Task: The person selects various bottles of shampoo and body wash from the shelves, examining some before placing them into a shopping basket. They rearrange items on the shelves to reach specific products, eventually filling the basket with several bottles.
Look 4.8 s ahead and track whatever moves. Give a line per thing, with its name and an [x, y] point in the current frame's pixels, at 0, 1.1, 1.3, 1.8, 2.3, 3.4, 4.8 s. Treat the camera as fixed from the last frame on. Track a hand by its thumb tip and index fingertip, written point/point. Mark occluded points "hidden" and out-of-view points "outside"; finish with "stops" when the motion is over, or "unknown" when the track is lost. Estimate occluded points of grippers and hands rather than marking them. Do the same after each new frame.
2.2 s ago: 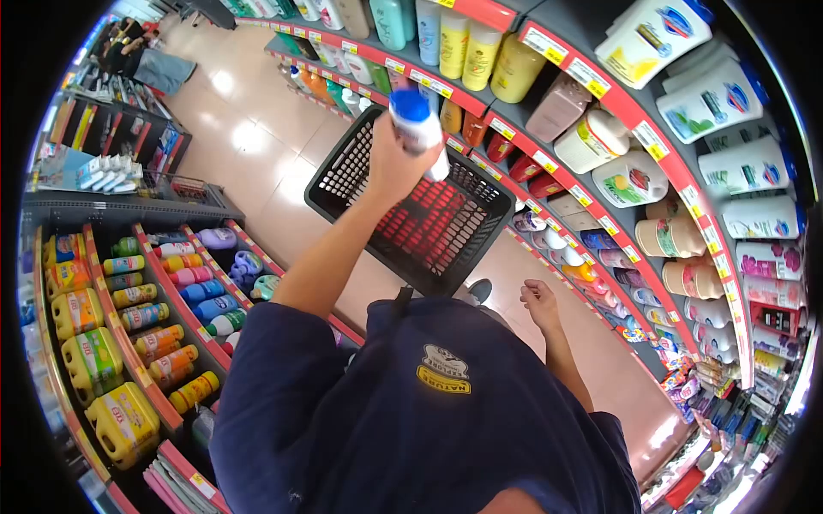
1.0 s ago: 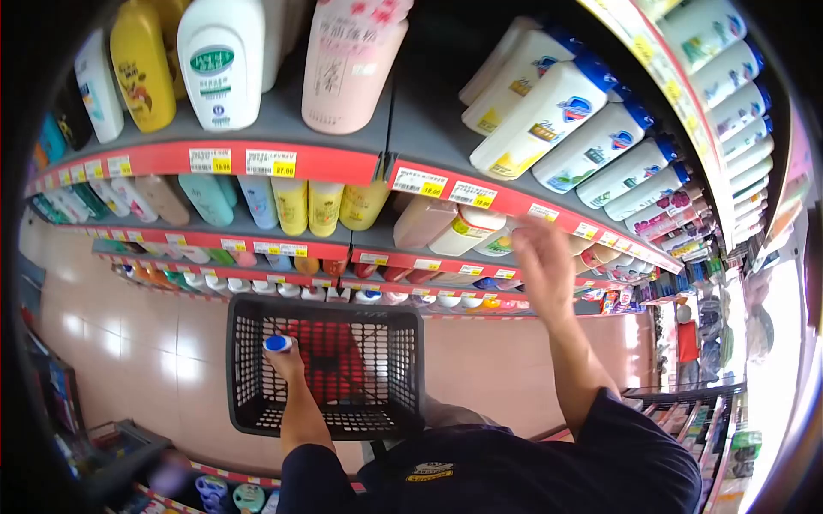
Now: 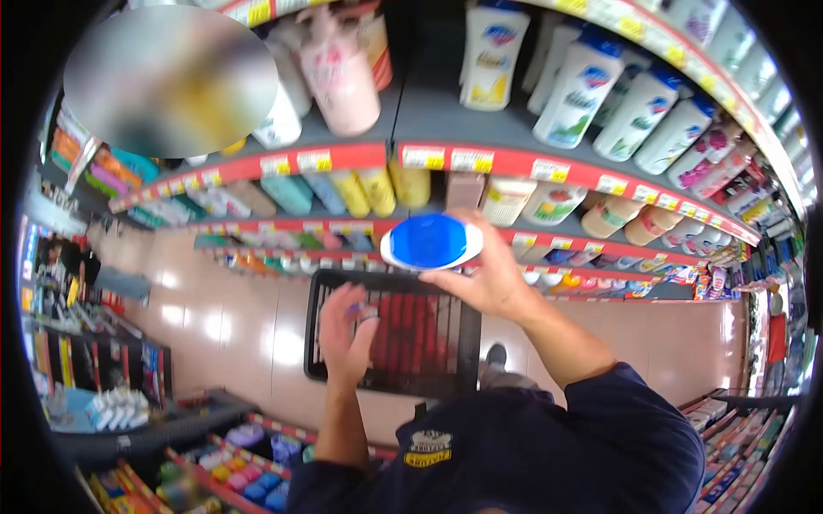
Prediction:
white Safeguard bottle with lemon label: [431, 243] [390, 315] stops
white Safeguard bottle with lemon label: [492, 54] [492, 54] [492, 54] [492, 52] [483, 54] [416, 317] [415, 313]
left hand: [372, 318]/[348, 287] [393, 321]/[378, 305] [396, 326]/[375, 309] [408, 352]/[381, 340] [405, 346]/[387, 334] [417, 326]/[410, 314] [418, 351]/[402, 339]
right hand: [427, 274]/[440, 218] [484, 339]/[487, 313] [488, 289]/[493, 258] [480, 62]/[536, 42] [468, 83]/[510, 56] [468, 362]/[465, 345] [559, 103]/[586, 90]

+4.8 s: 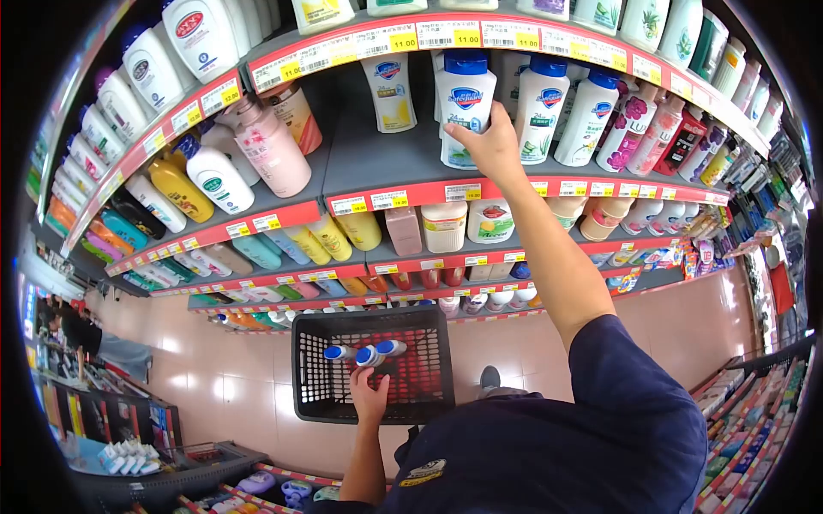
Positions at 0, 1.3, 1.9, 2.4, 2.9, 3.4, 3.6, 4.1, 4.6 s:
white Safeguard bottle with mint label: [465, 111] [403, 364] [396, 365] stops
white Safeguard bottle with mint label: hidden hidden [461, 103] [461, 93] [461, 92] [454, 135] [456, 173] [401, 385] [409, 375]
left hand: [387, 379]/[371, 370] [404, 369]/[394, 360] [397, 369]/[387, 359] [397, 379]/[370, 365] [385, 393]/[362, 384] [377, 397]/[358, 390] [369, 389]/[348, 380] [411, 398]/[395, 380] [412, 380]/[402, 371]
right hand: [447, 129]/[477, 107] [455, 375]/[449, 352] [470, 319]/[471, 291] [456, 120]/[493, 93] [440, 104]/[471, 89] [423, 141]/[452, 109] [430, 222]/[443, 191] [415, 402]/[406, 376] [477, 351]/[477, 326]

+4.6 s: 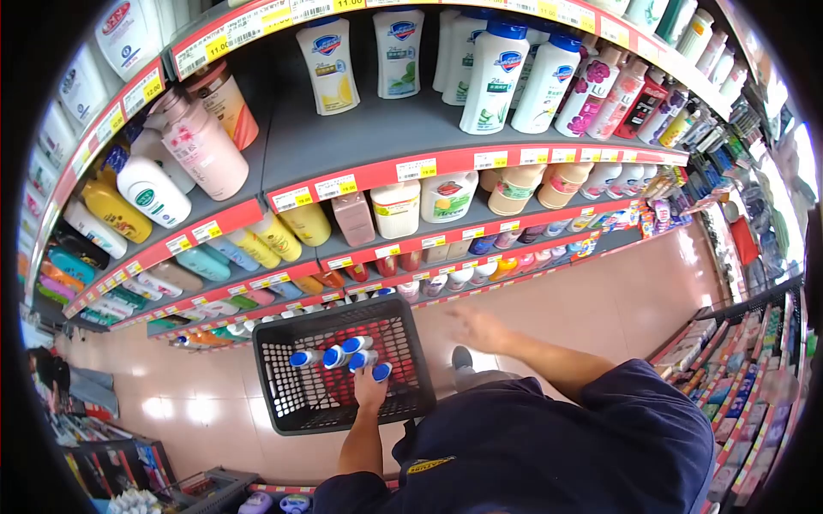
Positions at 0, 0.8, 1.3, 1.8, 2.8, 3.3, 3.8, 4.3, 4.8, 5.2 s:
white Safeguard bottle with mint label: [382, 371] [363, 369] stops
white Safeguard bottle with aloe label: [494, 80] [495, 76] [494, 82] [497, 80] [382, 340] [384, 334] [382, 337] stops
white Safeguard bottle with green label: [547, 85] [547, 85] [547, 85] [547, 85] [547, 85] [547, 85] [550, 81] [547, 111] [382, 378] [400, 374]
left hand: [385, 376]/[374, 368] [384, 367]/[367, 360] [372, 365]/[348, 370] [383, 371]/[344, 370] [388, 344]/[370, 336] [385, 343]/[376, 328] [389, 347]/[376, 331] [380, 354]/[356, 338] [397, 384]/[376, 375] [410, 378]/[396, 363]
right hand: [451, 338]/[446, 311] [475, 104]/[517, 81] [469, 97]/[497, 87] [467, 103]/[510, 75] [419, 326]/[420, 286] [524, 194]/[544, 159] [527, 108]/[574, 84] [512, 141]/[569, 96] [401, 393]/[386, 356] [422, 381]/[411, 357]

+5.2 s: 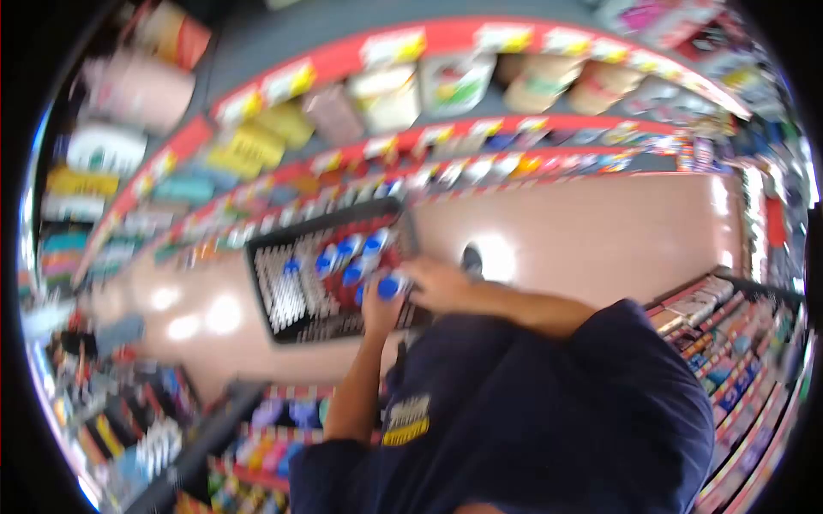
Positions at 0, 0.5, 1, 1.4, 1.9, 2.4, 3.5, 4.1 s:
white Safeguard bottle with green label: [391, 287] [396, 257] [393, 258] stops
white Safeguard bottle with green label: outside outside hidden hidden hidden [428, 317] [415, 291] hidden
left hand: [403, 290]/[388, 273] [401, 264]/[389, 247] [396, 267]/[380, 255] [397, 272]/[378, 256] [370, 274]/[355, 264] [407, 325]/[381, 320] [410, 291]/[393, 272] [666, 11]/outside
right hand: [412, 300]/[402, 271] [520, 163]/[527, 130] outside outside [544, 101]/[600, 30] [417, 336]/[391, 301] [646, 44]/[674, 30] [657, 46]/[679, 23]

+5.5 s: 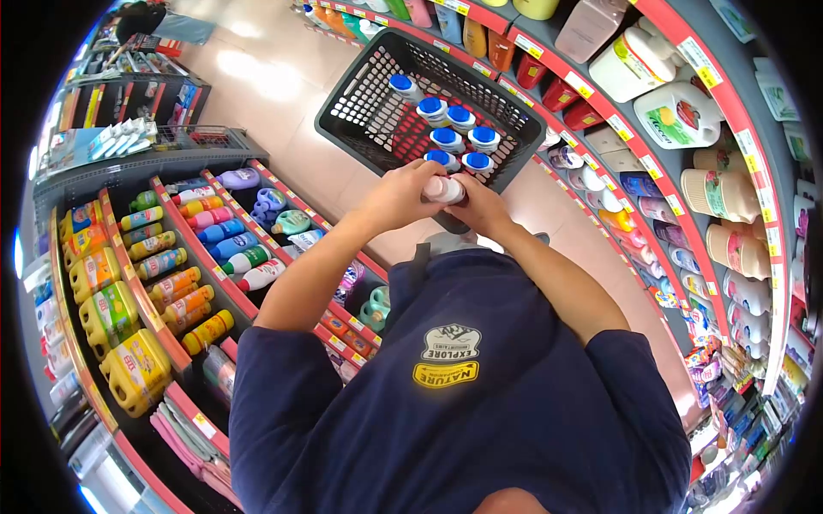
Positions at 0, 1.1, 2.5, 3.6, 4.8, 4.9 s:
Lux pump bottle with magenta flowers: [444, 190] [415, 130] [405, 136] [405, 136] [403, 118] [402, 112]
Lux pump bottle with magenta flowers: hidden hidden [700, 189] [408, 149] [405, 143] [405, 143]
left hand: [438, 205]/[440, 175] [422, 132]/[415, 112] [535, 195]/[522, 131] [400, 152]/[405, 136] [403, 114]/[391, 113] [401, 108]/[389, 107]
right hand: [448, 209]/[452, 178] [594, 215]/[605, 203] [688, 184]/[732, 175] [539, 237]/[558, 213] [537, 239]/[550, 219] [537, 238]/[550, 219]

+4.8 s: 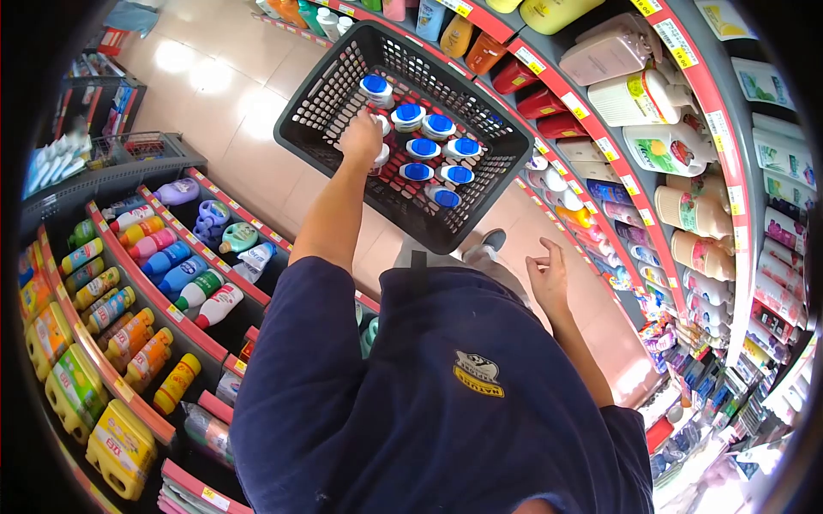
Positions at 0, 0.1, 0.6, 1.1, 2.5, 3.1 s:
Lux pump bottle with magenta flowers: [378, 157] [378, 157] [378, 157] [378, 154] [363, 129] hidden
pale pink Lux pump bottle: hidden hidden hidden hidden [794, 337] [780, 353]
left hand: [379, 122]/[363, 120] [377, 115]/[362, 113] [388, 116]/[360, 114] [383, 144]/[374, 146] [341, 122]/[327, 104] [475, 148]/[471, 109]
right hand: [530, 260]/[541, 241] [530, 260]/[541, 240] [532, 261]/[543, 242] [530, 255]/[539, 238] [783, 295]/[783, 333] [765, 307]/[768, 325]

